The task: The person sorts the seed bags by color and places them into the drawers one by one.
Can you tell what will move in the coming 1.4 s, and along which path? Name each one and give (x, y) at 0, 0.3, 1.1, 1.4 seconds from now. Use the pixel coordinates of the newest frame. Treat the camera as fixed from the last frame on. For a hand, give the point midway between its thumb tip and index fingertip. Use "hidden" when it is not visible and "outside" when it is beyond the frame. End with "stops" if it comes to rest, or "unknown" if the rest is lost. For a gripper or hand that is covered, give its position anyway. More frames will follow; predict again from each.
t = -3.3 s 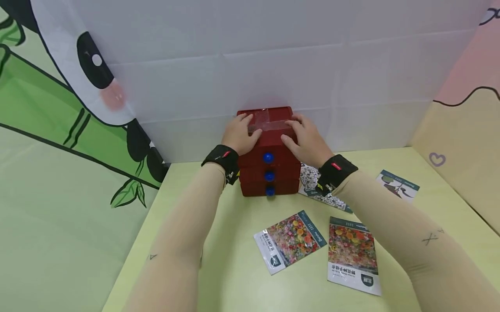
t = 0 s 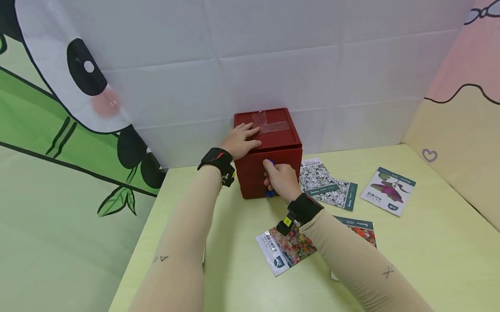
right hand: (258, 170) (258, 172) (260, 180) (260, 180)

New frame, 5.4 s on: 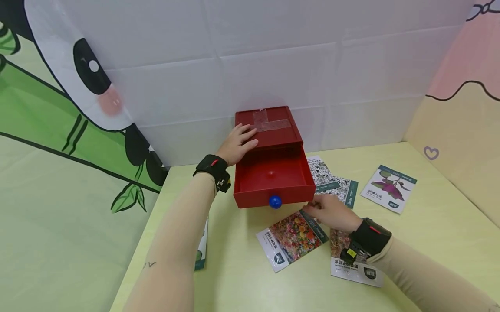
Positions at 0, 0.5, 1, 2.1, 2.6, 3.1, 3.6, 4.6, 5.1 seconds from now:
white-flower seed bag: (322, 174) (322, 174) (322, 174) (319, 166) (319, 160) (318, 153) (319, 145) (327, 110) (325, 95)
right hand: (297, 210) (316, 176) (314, 173) (314, 180) (314, 178) (315, 161) (325, 157) (340, 132) (336, 132)

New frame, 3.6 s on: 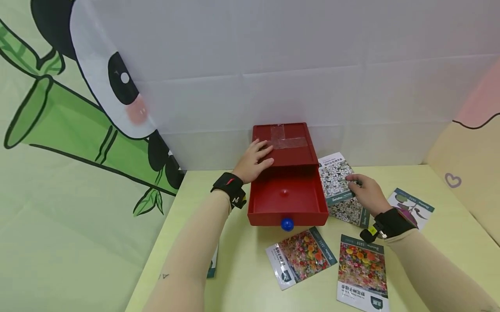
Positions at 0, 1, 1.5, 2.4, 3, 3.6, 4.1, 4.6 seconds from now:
white-flower seed bag: (337, 179) (352, 160) (349, 153) (320, 174) (298, 189) (283, 187) (279, 188) (278, 188)
right hand: (340, 179) (358, 160) (354, 161) (328, 180) (302, 194) (283, 191) stops

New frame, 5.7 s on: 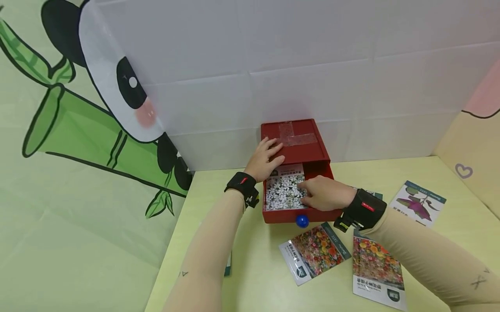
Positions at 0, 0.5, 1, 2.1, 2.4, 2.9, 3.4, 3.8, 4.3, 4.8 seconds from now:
white-flower seed bag: (376, 196) (376, 196) (376, 196) (376, 196) (376, 196) (376, 196) (376, 196) (376, 196) (355, 210) (356, 204)
right hand: (290, 195) (287, 198) (295, 189) (348, 169) (348, 173) (347, 182) (349, 193) (349, 197) (350, 203) (351, 200)

